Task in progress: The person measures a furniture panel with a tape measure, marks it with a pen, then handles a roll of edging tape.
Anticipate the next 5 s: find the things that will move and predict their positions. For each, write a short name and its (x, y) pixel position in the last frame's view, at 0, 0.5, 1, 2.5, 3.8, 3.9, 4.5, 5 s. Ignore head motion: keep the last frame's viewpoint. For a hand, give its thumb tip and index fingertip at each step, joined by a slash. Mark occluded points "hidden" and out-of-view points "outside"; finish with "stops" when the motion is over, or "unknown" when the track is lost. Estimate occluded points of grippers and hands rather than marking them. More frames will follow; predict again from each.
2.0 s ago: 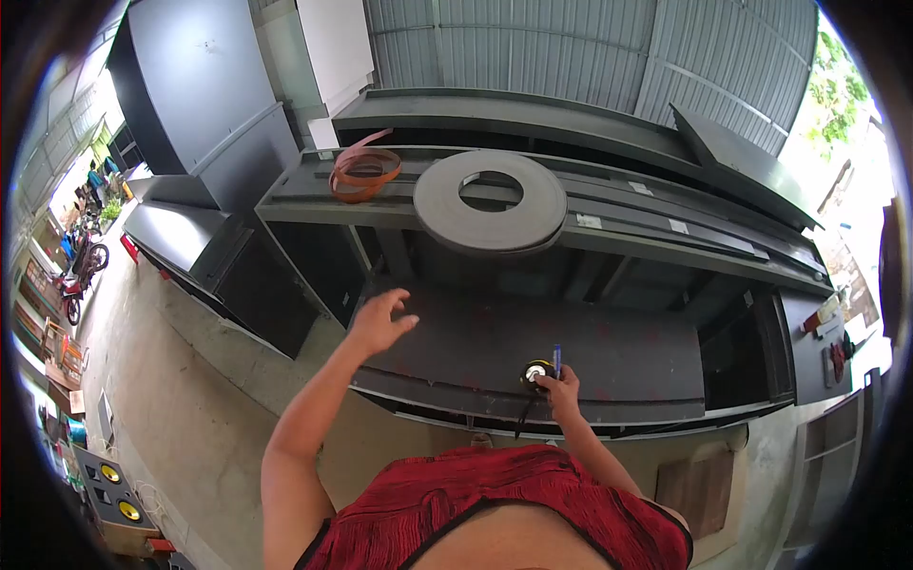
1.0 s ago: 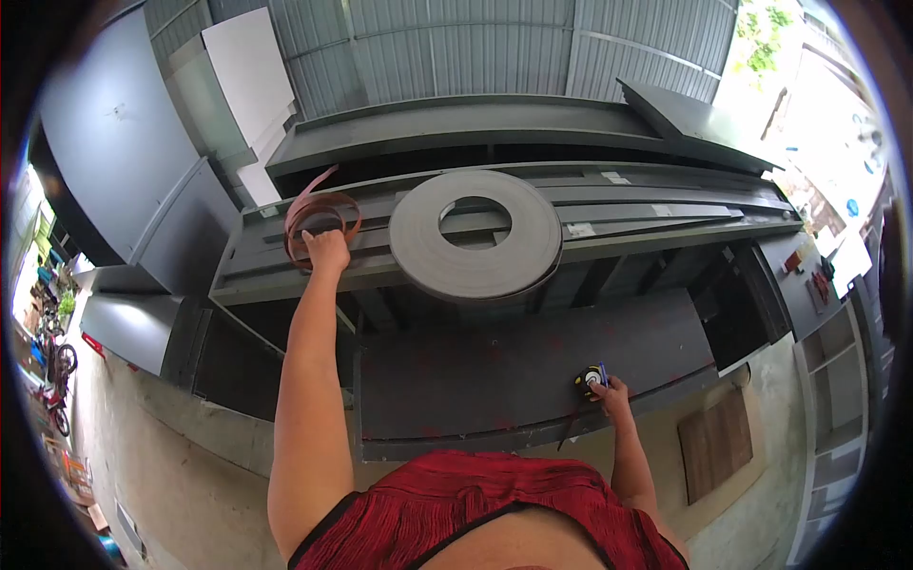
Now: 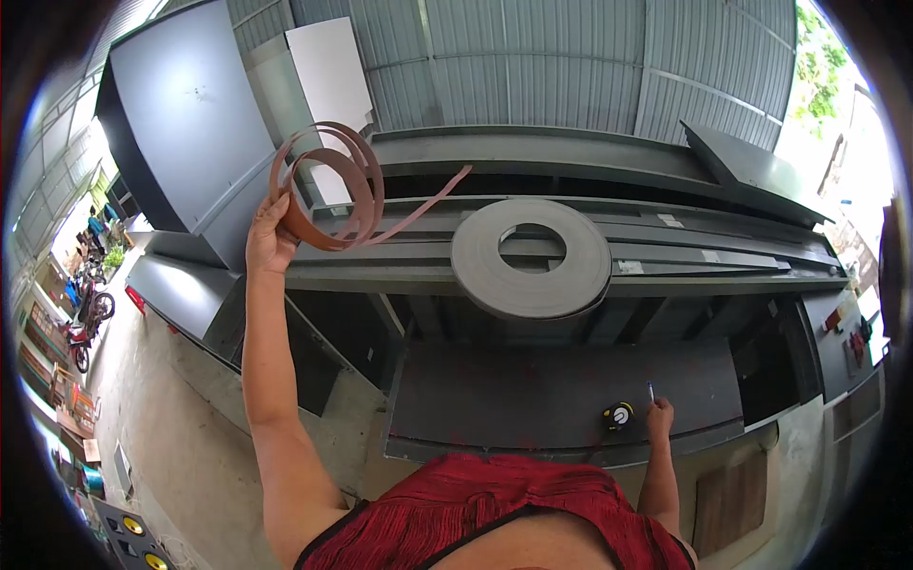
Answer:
reddish-brown edging tape coil: (328, 185) (349, 244) (512, 258) (562, 315) (561, 321) (565, 323) (565, 346) (561, 354)
left hand: (282, 199)/(288, 187) (274, 281)/(289, 270) (439, 277)/(454, 266) (502, 328)/(515, 326) (502, 345)/(519, 342) (502, 346)/(520, 344) (498, 337)/(510, 329) (504, 343)/(519, 337)
right hand: (651, 403)/(652, 401) (649, 408)/(652, 400) (627, 357)/(633, 340) (592, 340)/(597, 320) (591, 345)/(597, 311) (596, 343)/(602, 313) (601, 335)/(602, 312) (590, 345)/(586, 337)

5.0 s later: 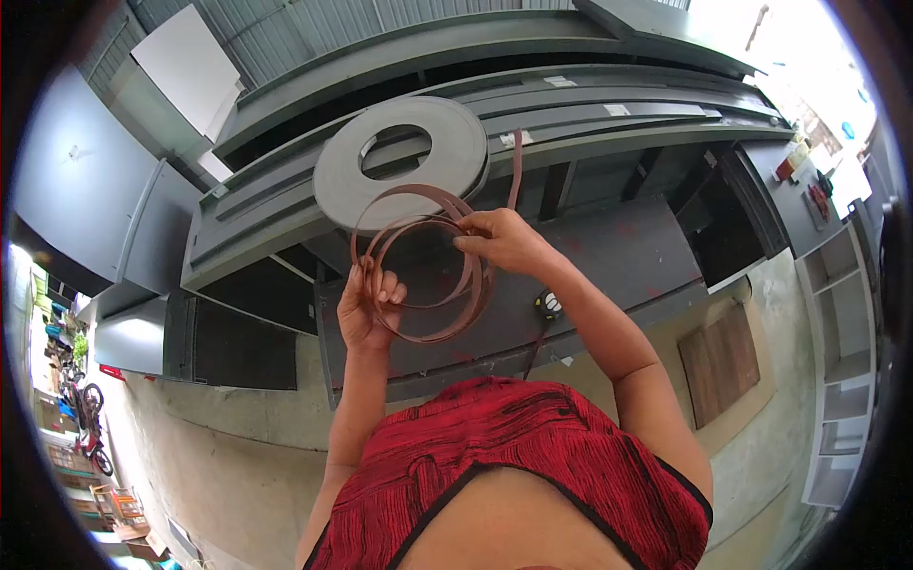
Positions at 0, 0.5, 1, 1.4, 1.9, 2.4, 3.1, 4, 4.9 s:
reddish-brown edging tape coil: (421, 264) (422, 257) (434, 268) (430, 264) (426, 264) (457, 312) (419, 320) (438, 319) (448, 317)
left hand: (354, 271)/(367, 259) (362, 271)/(378, 265) (356, 265)/(379, 268) (376, 272)/(382, 269) (380, 279)/(383, 269) (402, 309)/(408, 299) (377, 328)/(381, 334) (399, 327)/(403, 330) (409, 327)/(418, 327)
right hand: (461, 242)/(460, 233) (457, 218)/(467, 219) (453, 198)/(467, 219) (468, 203)/(467, 210) (484, 257)/(479, 242) (502, 298)/(500, 284) (449, 310)/(453, 299) (441, 361)/(444, 355) (419, 343)/(422, 337)

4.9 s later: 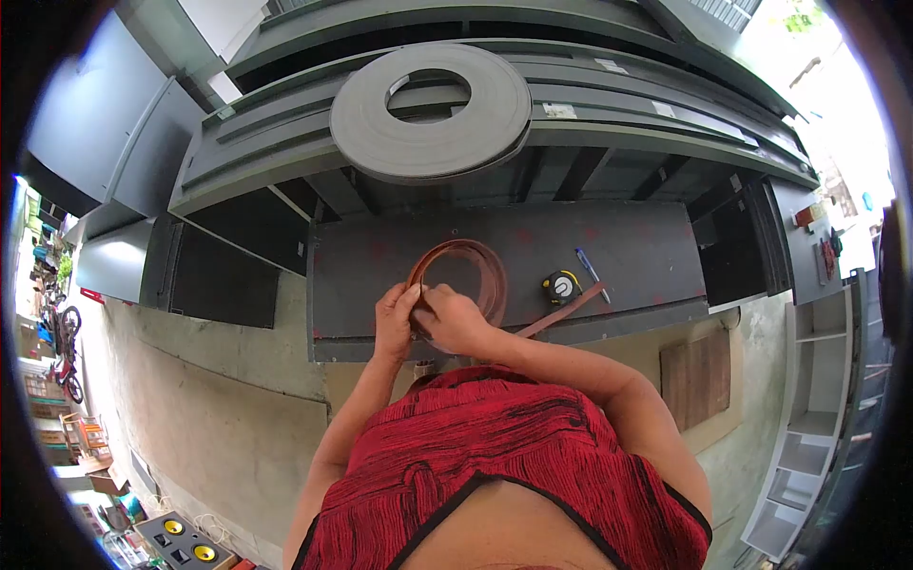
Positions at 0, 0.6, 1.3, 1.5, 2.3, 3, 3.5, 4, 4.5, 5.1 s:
reddish-brown edging tape coil: (458, 285) (441, 284) (440, 281) (437, 284) (440, 283) (447, 280) (453, 278) (450, 275) (456, 279) (458, 277)
left hand: (413, 288)/(422, 289) (397, 284)/(407, 287) (393, 285)/(396, 285) (398, 295)/(389, 285) (395, 261)/(399, 257) (402, 275)/(412, 272) (404, 274)/(414, 275) (406, 258)/(415, 262) (405, 262)/(418, 259) (400, 267)/(414, 258)
right hand: (423, 308)/(425, 301) (443, 317)/(437, 308) (433, 304)/(433, 300) (435, 318)/(432, 312) (441, 321)/(441, 315) (432, 316)/(426, 304) (423, 309)/(420, 303) (433, 308)/(430, 295) (435, 314)/(445, 317) (417, 310)/(421, 308)

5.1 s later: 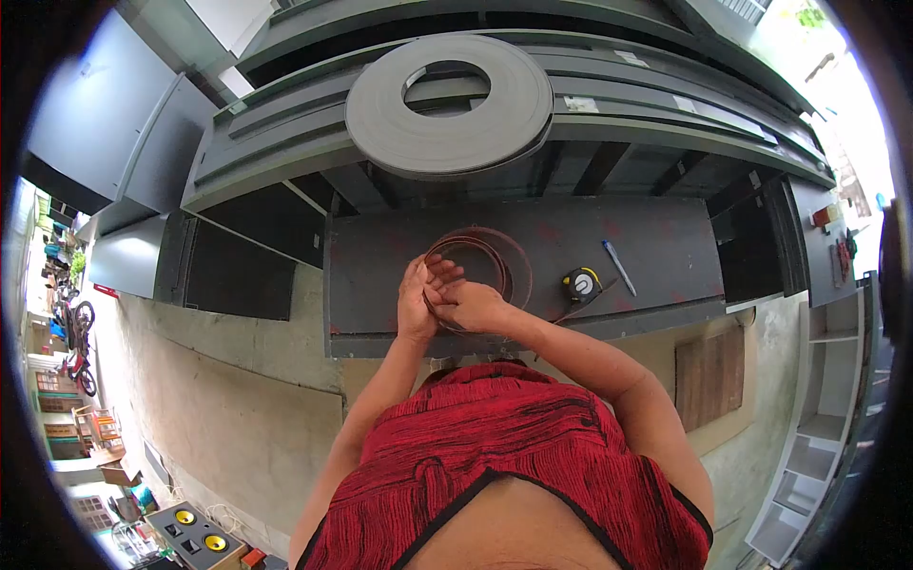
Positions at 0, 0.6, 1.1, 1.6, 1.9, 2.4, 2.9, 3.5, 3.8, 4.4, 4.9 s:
left hand: (419, 265)/(434, 255) (421, 271)/(437, 261) (422, 277)/(441, 268) (423, 274)/(437, 264) (426, 281)/(434, 287) (425, 276)/(432, 277) (429, 274)/(436, 276) (431, 266)/(441, 267) (426, 266)/(437, 266) (430, 262)/(438, 266) (433, 271)/(440, 274)
right hand: (436, 309)/(440, 306) (432, 302)/(432, 305) (436, 306)/(431, 308) (436, 297)/(439, 273) (438, 301)/(442, 275) (436, 295)/(435, 275) (445, 265)/(439, 269) (451, 257)/(444, 259) (449, 266)/(441, 260) (445, 280)/(449, 243) (459, 273)/(455, 262)

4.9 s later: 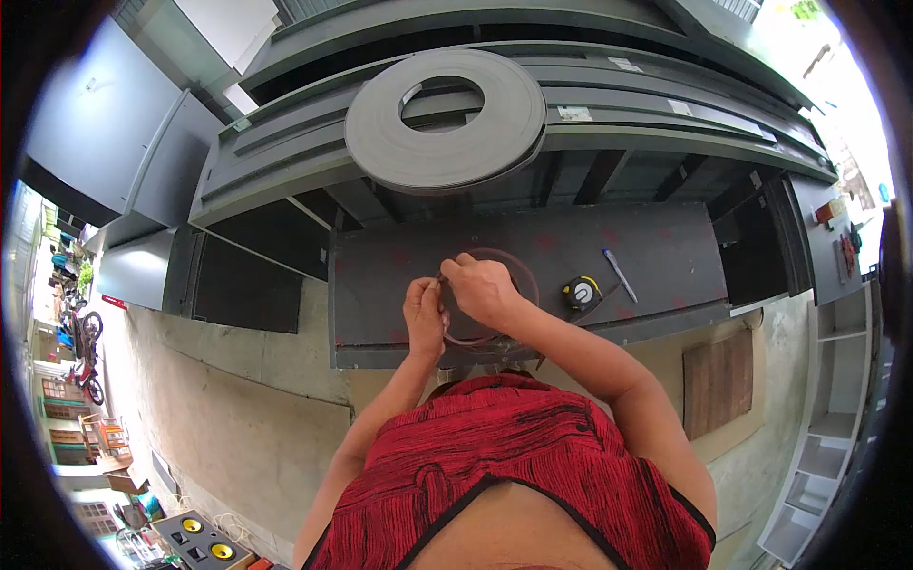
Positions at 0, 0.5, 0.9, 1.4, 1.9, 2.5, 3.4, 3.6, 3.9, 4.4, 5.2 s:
reddish-brown edging tape coil: (486, 296) (474, 302) (479, 303) (476, 304) (479, 303) (480, 309) (479, 317) (480, 319) (471, 313) (469, 311) (469, 279)
left hand: (432, 283)/(438, 286) (422, 283)/(428, 284) (433, 285)/(439, 286) (437, 284)/(435, 281) (446, 289)/(444, 285) (439, 285)/(438, 283) (430, 295)/(431, 286) (427, 295)/(429, 291) (402, 288)/(404, 288) (395, 300)/(399, 299) (440, 294)/(450, 282)
right hand: (457, 284)/(453, 274) (470, 258)/(471, 255) (481, 271)/(487, 270) (481, 274)/(489, 271) (477, 286)/(473, 265) (470, 280)/(460, 261) (478, 286)/(454, 247) (483, 287)/(460, 243) (487, 284)/(469, 236) (484, 271)/(470, 229) (472, 233)/(466, 227)

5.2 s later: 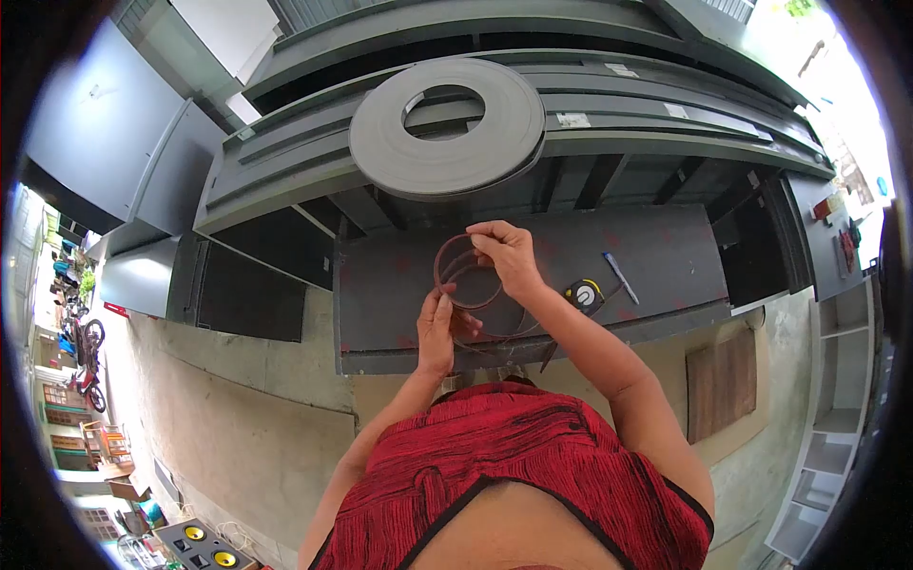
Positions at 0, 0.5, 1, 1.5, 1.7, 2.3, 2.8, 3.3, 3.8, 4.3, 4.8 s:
reddish-brown edging tape coil: (474, 282) (478, 285) (467, 286) (474, 285) (464, 279) (459, 289) (464, 291) (455, 298) (453, 297) (454, 299) (456, 307)
left hand: (445, 297)/(455, 286) (441, 290)/(446, 289) (432, 297)/(434, 297) (436, 291)/(439, 294) (438, 290)/(442, 291) (425, 288)/(438, 296) (411, 286)/(418, 297) (431, 294)/(440, 304) (427, 286)/(436, 296) (436, 291)/(446, 303) (478, 280)/(480, 257)
right hand: (476, 237)/(470, 232) (478, 236)/(472, 232) (481, 280)/(478, 253) (485, 328)/(476, 311) (489, 324)/(481, 315) (486, 342)/(479, 335) (516, 314)/(523, 313) (494, 309)/(490, 303) (492, 311)/(488, 292) (496, 309)/(490, 297) (504, 318)/(496, 309)

